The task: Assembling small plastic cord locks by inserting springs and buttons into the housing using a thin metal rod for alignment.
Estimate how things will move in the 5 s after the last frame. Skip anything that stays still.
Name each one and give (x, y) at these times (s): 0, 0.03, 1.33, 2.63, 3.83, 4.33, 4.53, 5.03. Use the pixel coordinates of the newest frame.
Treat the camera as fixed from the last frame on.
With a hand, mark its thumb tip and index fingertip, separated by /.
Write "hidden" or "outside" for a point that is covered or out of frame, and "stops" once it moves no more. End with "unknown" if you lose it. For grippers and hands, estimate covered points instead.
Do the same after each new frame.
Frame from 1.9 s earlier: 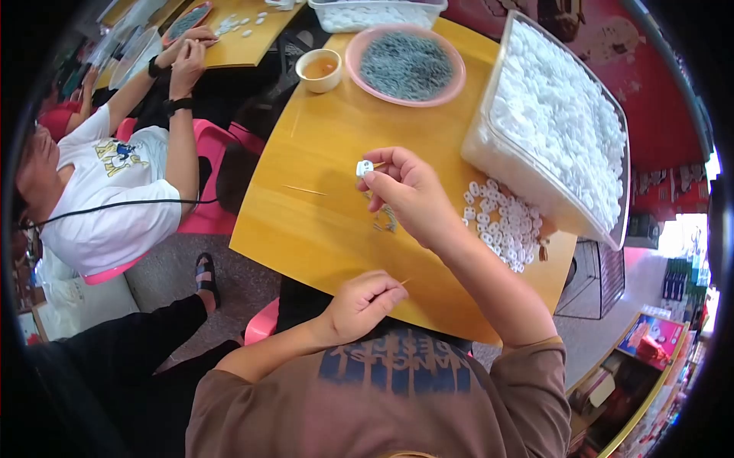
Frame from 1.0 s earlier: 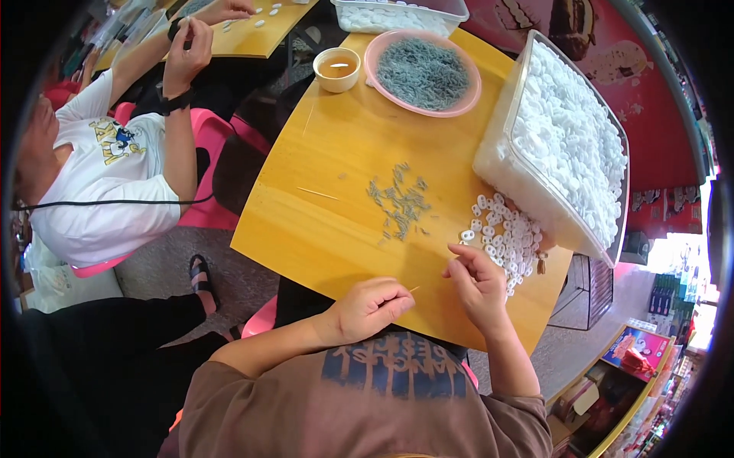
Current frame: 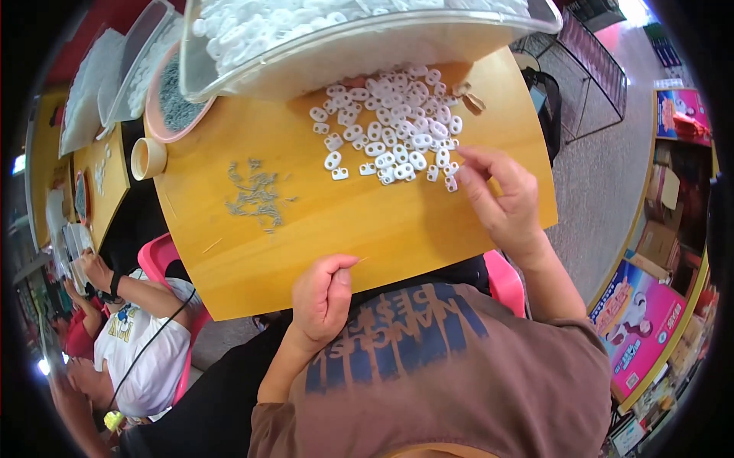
thin alignment rod: (361, 260) (363, 260) hidden hidden (327, 230) (327, 230) (327, 230) hidden
white oblong cord lock piece: hidden hidden hidden (438, 187) (374, 208) (368, 207) (360, 206) (361, 206)
left hand: (344, 272)/(349, 260) (345, 272)/(350, 260) (331, 243)/(332, 227) (307, 242)/(304, 232) (288, 204)/(284, 194) (284, 185)/(284, 178) (278, 187)/(276, 183) (285, 236)/(285, 225)
right hand: (467, 173)/(463, 154) (469, 172)/(466, 153) (417, 175)/(414, 171) (421, 179)/(412, 171) (391, 216)/(369, 212) (388, 217)/(369, 208) (385, 208)/(364, 197) (314, 229)/(307, 222)

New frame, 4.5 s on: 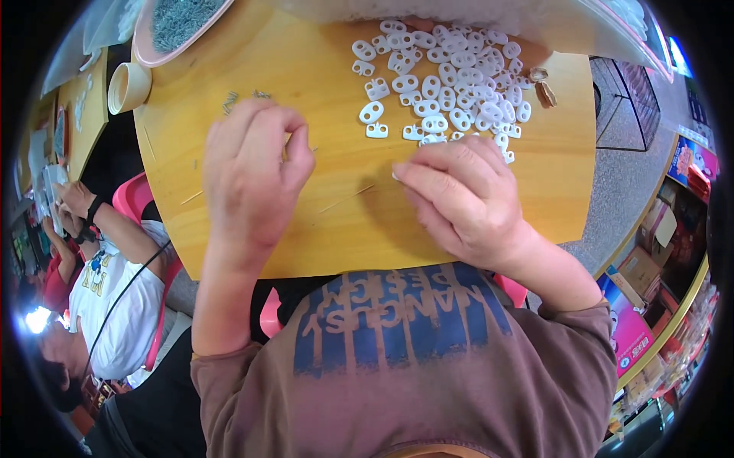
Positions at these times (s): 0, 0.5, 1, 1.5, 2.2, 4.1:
small metal spring: hidden (321, 207) (380, 200) (443, 169) (445, 172) (396, 200)
white cord lock button: (377, 131) (377, 131) (377, 131) (377, 131) hidden (374, 206)
left hand: (294, 131)/(293, 126) (305, 210)/(307, 193) (364, 203)/(363, 194) (368, 155)/(374, 139) (367, 145)/(373, 134) (368, 224)/(361, 194)
right hand: (425, 183)/(409, 168) (350, 208)/(339, 193) (397, 204)/(382, 190) (461, 174)/(454, 159) (455, 174)/(453, 165) (410, 209)/(410, 194)

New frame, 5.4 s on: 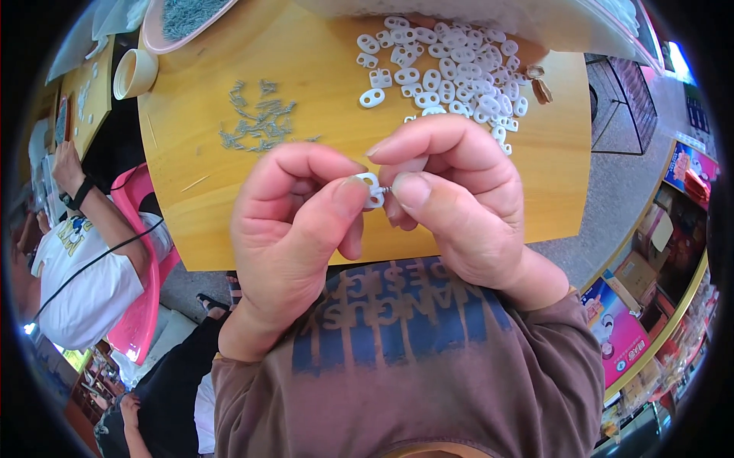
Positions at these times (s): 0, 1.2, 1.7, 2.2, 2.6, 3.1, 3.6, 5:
small metal spring: (385, 189) (384, 179) (379, 179) (369, 181) (310, 183) (312, 202) (302, 198) (303, 93)
white cord lock button: (370, 191) (365, 183) (368, 181) (357, 181) (300, 189) (299, 209) (288, 208) (284, 100)
white oval cord lock housing: (372, 97) (372, 97) (372, 97) (372, 97) (372, 97) (362, 104) (350, 114) (324, 74)
left hand: (348, 186)/(344, 170) (349, 183)/(343, 163) (349, 186)/(339, 165) (340, 187)/(336, 168) (285, 191)/(289, 165) (286, 210)/(288, 191) (274, 208)/(278, 183) (270, 99)/(273, 76)
right hand: (420, 183)/(387, 147) (401, 205)/(389, 162) (398, 187)/(388, 170) (386, 191)/(375, 180) (496, 171)/(491, 146) (400, 132)/(377, 103) (363, 109)/(347, 90) (343, 82)/(315, 51)

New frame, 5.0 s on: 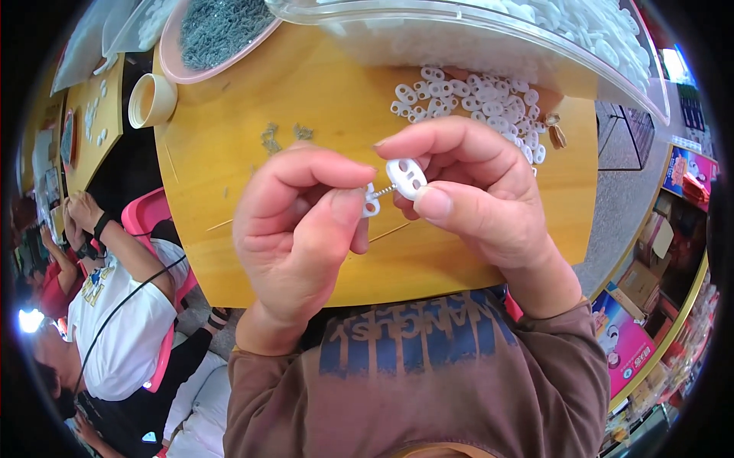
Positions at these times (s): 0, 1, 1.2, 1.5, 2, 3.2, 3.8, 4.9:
white cord lock button: (369, 202) (381, 193) (381, 187) (385, 184) (390, 180) (402, 195) (395, 202) (401, 206)
white oval cord lock housing: (406, 179) (404, 180) (406, 172) (413, 169) (424, 158) (442, 172) (410, 181) (415, 186)
left hand: (347, 192)/(352, 172) (360, 187)/(359, 162) (363, 187)/(356, 156) (368, 191)/(358, 154) (380, 199)/(363, 152) (406, 223)/(372, 144) (401, 231)/(369, 143) (396, 234)/(373, 165)
right hand: (431, 197)/(387, 142) (413, 201)/(393, 150) (411, 201)/(398, 139) (418, 199)/(405, 144) (423, 189)/(402, 139) (442, 183)/(410, 143) (424, 213)/(401, 161) (417, 232)/(400, 167)

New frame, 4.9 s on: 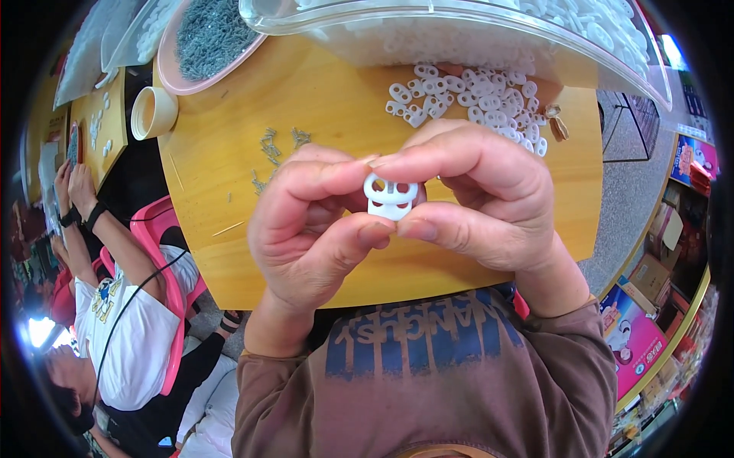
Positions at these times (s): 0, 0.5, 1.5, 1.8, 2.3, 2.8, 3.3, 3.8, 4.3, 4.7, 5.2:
white cord lock button: (390, 210) (395, 212) (398, 218) (396, 219) (395, 210) (394, 209) (394, 209) (392, 203) (410, 153) (409, 145) (412, 145)
white oval cord lock housing: (390, 188) (396, 194) (398, 201) (396, 201) (393, 193) (393, 191) (391, 193) (402, 191) (417, 141) (413, 134) (415, 133)
left hand: (388, 238)/(359, 169) (386, 235)/(361, 180) (394, 236)/(362, 179) (395, 244)/(360, 179) (388, 235)/(358, 168) (387, 227)/(361, 168) (386, 225)/(361, 169) (392, 227)/(370, 177) (183, 113)/(199, 77) (124, 8)/(128, 11) (275, 78)/(303, 73)
right hand: (408, 236)/(387, 170) (412, 231)/(391, 173) (414, 234)/(391, 182) (416, 246)/(389, 179) (418, 231)/(388, 168) (408, 230)/(386, 171) (412, 228)/(387, 174) (429, 202)/(394, 163) (436, 149)/(411, 124) (429, 138)/(406, 117) (433, 144)/(418, 100)

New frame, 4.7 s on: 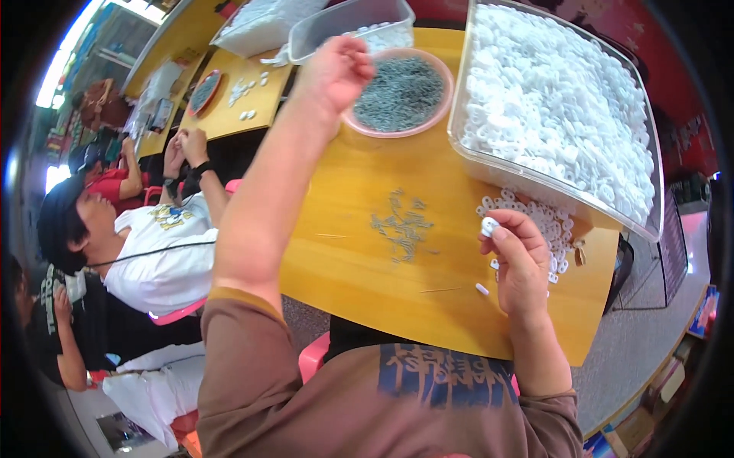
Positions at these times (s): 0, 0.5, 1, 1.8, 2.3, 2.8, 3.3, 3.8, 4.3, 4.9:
white cord lock button: (486, 230) (488, 231) (454, 240) (327, 21) hidden hidden hidden hidden hidden hidden
white oval cord lock housing: (491, 226) (492, 225) (457, 236) (331, 21) hidden hidden hidden hidden hidden hidden
left hand: (350, 35)/(352, 41) (444, 165)/(452, 168) (449, 235)/(450, 232) (324, 20)/(319, 26) (374, 116)/(371, 111) (389, 101)/(387, 95) (386, 103)/(386, 95) (420, 244)/(428, 237) (420, 249)/(426, 247) (421, 260)/(429, 254)
right hand: (498, 230)/(490, 215) (499, 233)/(500, 208) (467, 251)/(472, 221) (429, 286)/(426, 274) (414, 311)/(411, 299) (414, 311)/(411, 302) (415, 309)/(413, 301) (402, 346)/(407, 338) (406, 332)/(407, 324) (451, 265)/(444, 252)

